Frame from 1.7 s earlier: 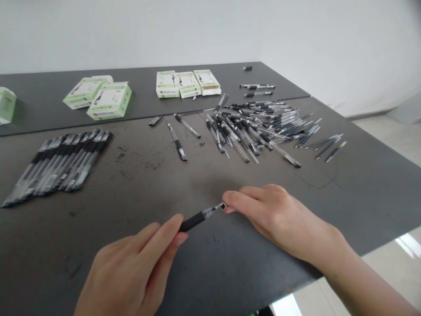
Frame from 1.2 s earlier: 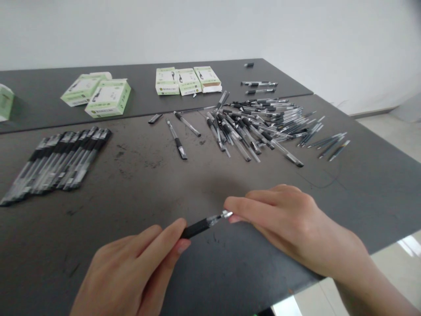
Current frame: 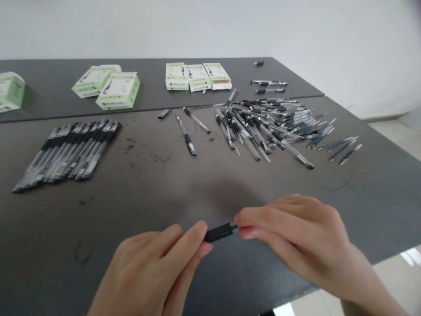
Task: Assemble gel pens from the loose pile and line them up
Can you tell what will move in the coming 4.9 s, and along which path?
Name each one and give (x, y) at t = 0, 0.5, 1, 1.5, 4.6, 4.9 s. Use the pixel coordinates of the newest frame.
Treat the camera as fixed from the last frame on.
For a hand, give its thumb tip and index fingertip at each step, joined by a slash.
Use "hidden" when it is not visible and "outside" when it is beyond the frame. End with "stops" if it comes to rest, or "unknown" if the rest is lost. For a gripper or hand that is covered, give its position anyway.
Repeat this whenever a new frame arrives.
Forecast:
gel pen with black grip: (213, 234) (213, 236) (215, 238) (214, 236) (131, 233) (158, 218)
silver cone pen tip: (237, 226) (245, 225) (247, 229) (240, 228) (162, 201) (184, 189)
clear and black pen cap: (164, 113) (164, 113) (164, 113) (164, 113) (104, 48) hidden
left hand: (199, 248)/(208, 230) (201, 249)/(210, 231) (201, 252)/(210, 234) (199, 252)/(210, 234) (112, 253)/(133, 236) (145, 241)/(159, 229)
right hand: (251, 232)/(238, 227) (252, 247)/(256, 236) (249, 244)/(260, 241) (252, 228)/(244, 239) (135, 77)/(148, 79) (221, 138)/(215, 160)

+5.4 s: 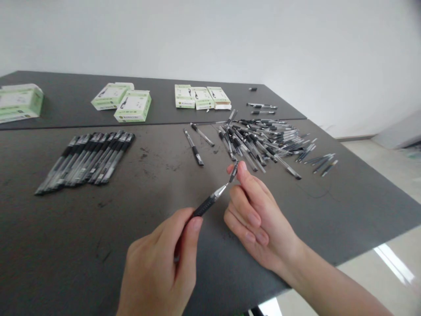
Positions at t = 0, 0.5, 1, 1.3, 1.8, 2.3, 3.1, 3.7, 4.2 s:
gel pen with black grip: (200, 211) (201, 211) (201, 219) (210, 225) (213, 231) (208, 223) (160, 176) (121, 161) (117, 158)
clear and black pen cap: (234, 172) (228, 180) (226, 194) (238, 206) (236, 216) (237, 201) (196, 118) hidden hidden
left hand: (195, 221)/(198, 222) (195, 223)/(197, 224) (194, 230)/(196, 226) (200, 237)/(203, 228) (204, 242)/(205, 235) (201, 235)/(203, 226) (104, 279)/(110, 248) (120, 289)/(117, 268) (122, 291)/(119, 270)
right hand: (239, 164)/(237, 185) (233, 175)/(229, 194) (227, 207)/(219, 194) (345, 147)/(237, 124) (272, 164)/(208, 139) (356, 137)/(263, 110) (181, 126)/(201, 150) (127, 133)/(139, 142) (122, 133)/(139, 143)

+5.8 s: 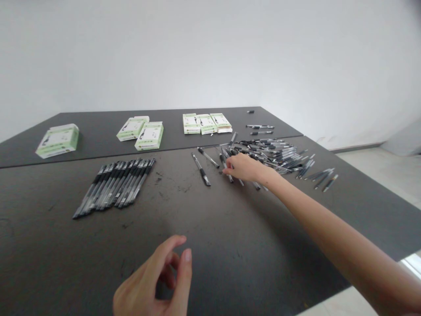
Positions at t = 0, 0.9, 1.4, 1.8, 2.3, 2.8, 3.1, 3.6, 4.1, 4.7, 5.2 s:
clear pen barrel with black grip: (209, 157) (207, 160) (200, 158) (182, 229) (184, 246) (185, 248) (186, 247) (195, 235) (197, 236) (199, 237) (190, 236)
clear gel pen with black grip: (227, 169) (215, 170) stops
black ink refill: hidden hidden hidden (211, 167) (211, 167) (212, 169) (209, 170) (206, 162) (203, 179) (201, 179) (180, 211)
left hand: (184, 252)/(181, 240) (177, 253)/(177, 244) (167, 237)/(168, 225) (188, 232)/(191, 216) (187, 242)/(190, 232) (188, 247)/(192, 243) (188, 246)/(192, 239) (198, 240)/(202, 236) (201, 243)/(204, 240) (203, 242)/(201, 238) (188, 241)/(194, 233)
right hand: (223, 170)/(229, 171) (200, 162)/(200, 156) (200, 165)/(204, 167) (192, 263)/(193, 246) (221, 156)/(226, 164) (206, 164)/(211, 156) (203, 166)/(206, 161) (214, 157)/(214, 166) (208, 182)/(205, 182) (197, 189)/(205, 192) (180, 226)/(188, 231)

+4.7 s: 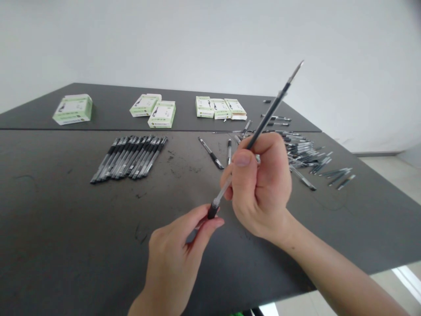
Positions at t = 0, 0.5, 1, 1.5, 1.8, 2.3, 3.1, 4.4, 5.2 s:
clear pen barrel with black grip: (212, 212) (203, 211) (201, 211) (202, 210) (213, 216) (216, 220) (195, 213) (198, 226) (204, 227)
capped gel pen with black grip: (211, 153) (211, 153) (211, 153) (211, 153) (211, 153) (211, 153) (211, 153) (180, 158) (149, 161)
black ink refill: hidden (206, 179) (213, 195) (217, 197) (229, 208) (223, 206) (215, 204) (216, 216) (213, 218)
left hand: (218, 216)/(216, 213) (204, 214)/(208, 208) (203, 215)/(208, 207) (201, 218)/(204, 208) (211, 226)/(214, 212) (213, 234)/(217, 216) (187, 228)/(188, 217) (188, 236)/(192, 233) (191, 238)/(190, 244)
right hand: (225, 159)/(235, 163) (201, 196)/(208, 202) (215, 180)/(212, 185) (224, 185)/(211, 174) (225, 216)/(224, 216) (227, 225)/(230, 234) (267, 150)/(260, 146) (201, 148)/(195, 149) (163, 151)/(160, 152)

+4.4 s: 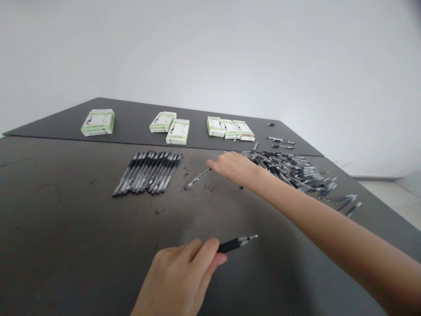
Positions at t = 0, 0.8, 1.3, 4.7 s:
clear pen barrel with black grip: (227, 247) (231, 249) (228, 246) (220, 229)
capped gel pen with black grip: (201, 176) (174, 177) (174, 176) (179, 174)
black ink refill: (250, 238) (252, 241) (250, 237) (238, 220)
left hand: (222, 257)/(219, 254) (221, 260)/(216, 266) (218, 254)/(216, 257) (217, 245)/(216, 232)
right hand: (220, 167)/(213, 167) (183, 167)/(179, 168) (186, 164)/(173, 159) (263, 216)/(256, 213)

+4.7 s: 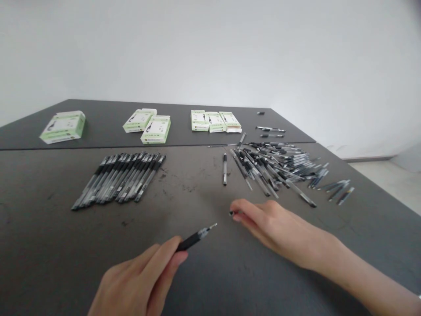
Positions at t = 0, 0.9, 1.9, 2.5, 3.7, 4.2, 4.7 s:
clear pen barrel with black grip: (187, 242) (204, 249) (211, 256) (210, 255) (213, 259) stops
black ink refill: (209, 228) (226, 239) hidden hidden hidden hidden hidden
silver cone pen tip: (232, 213) (235, 236) (231, 248) (234, 245) (236, 250) (234, 250) (231, 252)
left hand: (179, 264)/(183, 245) (198, 267)/(200, 247) (198, 272)/(203, 255) (198, 273)/(202, 253) (202, 276)/(205, 258) stops
right hand: (238, 219)/(234, 216) (252, 237)/(239, 242) (243, 256)/(238, 258) (244, 259)/(240, 238) (239, 264)/(234, 244) (240, 265)/(234, 239) (243, 250)/(237, 261)

